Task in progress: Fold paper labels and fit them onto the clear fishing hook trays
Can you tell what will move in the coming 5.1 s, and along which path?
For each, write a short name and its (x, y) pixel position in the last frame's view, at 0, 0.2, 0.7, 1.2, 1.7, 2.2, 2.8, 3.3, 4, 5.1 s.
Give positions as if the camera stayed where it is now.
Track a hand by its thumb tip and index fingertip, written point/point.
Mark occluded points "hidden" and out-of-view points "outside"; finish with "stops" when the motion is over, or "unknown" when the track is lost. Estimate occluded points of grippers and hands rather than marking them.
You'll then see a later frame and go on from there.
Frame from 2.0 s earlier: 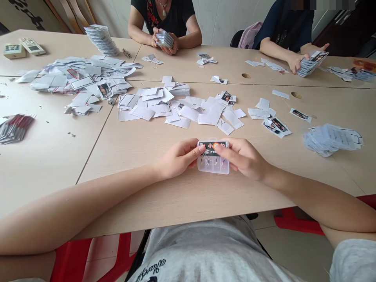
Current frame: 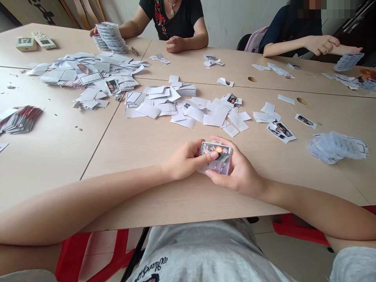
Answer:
clear fishing hook tray: (215, 159) (215, 160) (217, 162) (217, 164) (217, 165) (217, 165) (217, 164) (193, 125) hidden hidden
left hand: (219, 154)/(212, 157) (215, 149)/(213, 158) (217, 155)/(210, 160) (216, 156)/(212, 160) (215, 158)/(213, 160) (215, 159)/(213, 160) (215, 156)/(215, 160) (185, 112)/(181, 123) (186, 120)/(184, 118) (188, 123)/(186, 124)
right hand: (208, 174)/(211, 138) (211, 165)/(212, 137) (221, 156)/(211, 137) (222, 161)/(209, 140) (223, 162)/(209, 141) (222, 163)/(209, 141) (223, 160)/(210, 140) (222, 136)/(207, 136) (218, 139)/(205, 139) (307, 135)/(310, 121)

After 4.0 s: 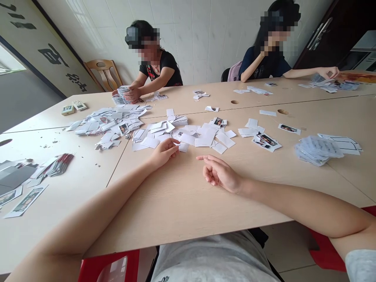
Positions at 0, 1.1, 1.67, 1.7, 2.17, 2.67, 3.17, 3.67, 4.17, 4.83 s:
clear fishing hook tray: hidden hidden hidden hidden (321, 144) (323, 139) (229, 154) (211, 157) (210, 158) (190, 163)
left hand: (181, 147)/(180, 145) (182, 149)/(182, 149) (180, 147)/(181, 146) (180, 147)/(181, 146) (181, 148)/(181, 146) (181, 147)/(181, 146) (182, 148)/(182, 146) (177, 145)/(176, 143) (176, 148)/(179, 138) (177, 148)/(176, 136)
right hand: (206, 159)/(197, 160) (292, 142)/(294, 129) (311, 150)/(304, 134) (312, 150)/(304, 134) (316, 148)/(309, 136) (312, 144)/(316, 130) (231, 162)/(225, 140) (228, 143)/(223, 135) (222, 160)/(217, 155) (271, 144)/(269, 132)

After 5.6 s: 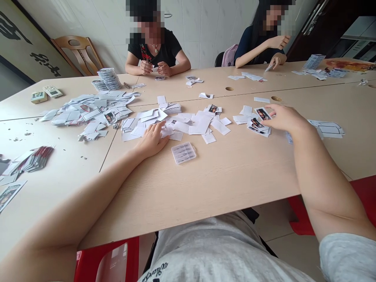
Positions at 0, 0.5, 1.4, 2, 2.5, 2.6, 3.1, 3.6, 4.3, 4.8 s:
clear fishing hook tray: (184, 153) (187, 154) (195, 165) stops
black printed sticker label: (263, 114) (207, 134) (199, 145) (198, 153) (199, 154) (199, 154) (201, 154) (199, 155) (198, 155) (193, 151)
left hand: (169, 137)/(167, 123) (183, 156)/(189, 150) (186, 153)/(189, 147) (197, 164)/(197, 156) (196, 164)/(199, 155) (195, 164)/(200, 156) (195, 163)/(197, 161) (194, 164)/(196, 165) (192, 164)/(193, 166) (189, 162)/(192, 163)
right hand: (261, 122)/(264, 108) (211, 146)/(206, 131) (204, 156)/(202, 138) (201, 165)/(201, 161) (200, 165)/(198, 164) (200, 166)/(197, 164) (199, 169)/(198, 169) (197, 172)/(199, 171) (200, 165)/(211, 171) (201, 165)/(212, 171)

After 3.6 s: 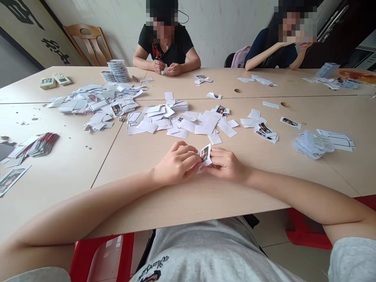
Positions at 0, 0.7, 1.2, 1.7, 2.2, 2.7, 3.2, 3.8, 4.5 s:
black printed sticker label: (204, 154) (203, 154) (199, 150) (197, 146) (195, 141) (193, 138) (190, 135) (185, 130) (188, 132)
white label backing paper: hidden hidden (203, 159) (204, 153) (205, 150) (206, 148) (207, 142) (211, 138) (222, 126)
left hand: (199, 163)/(201, 164) (197, 164)/(198, 165) (195, 161)/(197, 162) (192, 148)/(191, 151) (190, 141)/(187, 145) (187, 138)/(185, 141) (184, 134)/(189, 137) (180, 132)/(186, 135) (185, 134)/(184, 138)
right hand: (202, 171)/(204, 171) (206, 165)/(216, 172) (207, 165)/(217, 172) (208, 161)/(211, 170) (211, 156)/(212, 165) (212, 154)/(214, 162) (214, 146)/(217, 157) (216, 140)/(215, 149) (218, 139)/(217, 135)

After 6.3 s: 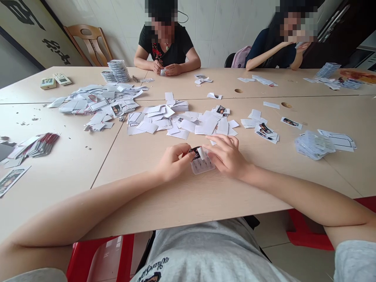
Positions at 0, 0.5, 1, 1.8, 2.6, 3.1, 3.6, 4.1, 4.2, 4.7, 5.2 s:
black printed sticker label: (199, 153) (203, 157) (214, 139) (206, 155) (203, 153) (203, 151) (203, 152) stops
left hand: (196, 152)/(186, 162) (198, 160)/(189, 168) (203, 168)/(192, 153) (205, 168)/(194, 151) (195, 154)/(192, 157) (200, 151)/(193, 154) (198, 149)/(193, 153) (198, 149)/(194, 152) (199, 149)/(194, 152) (198, 151)/(193, 155) (198, 152)/(193, 156)
right hand: (209, 156)/(203, 150) (210, 154)/(214, 156) (218, 140)/(220, 147) (207, 156)/(214, 161) (208, 153)/(212, 161) (209, 152)/(214, 160) (210, 152)/(215, 160) (210, 151)/(217, 159) (210, 151)/(217, 159) (210, 152)/(220, 160) (210, 152)/(220, 160)

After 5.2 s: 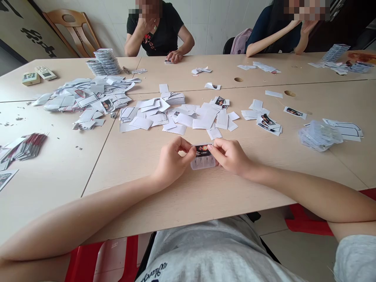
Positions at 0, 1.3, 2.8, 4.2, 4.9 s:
left hand: (196, 149)/(190, 154) (195, 149)/(190, 154) (205, 155)/(196, 162) (205, 157)/(204, 154) (202, 157)/(202, 154)
right hand: (209, 148)/(219, 157) (209, 148)/(218, 157) (209, 155)/(230, 162) (203, 159)/(210, 164) (206, 147)/(214, 165)

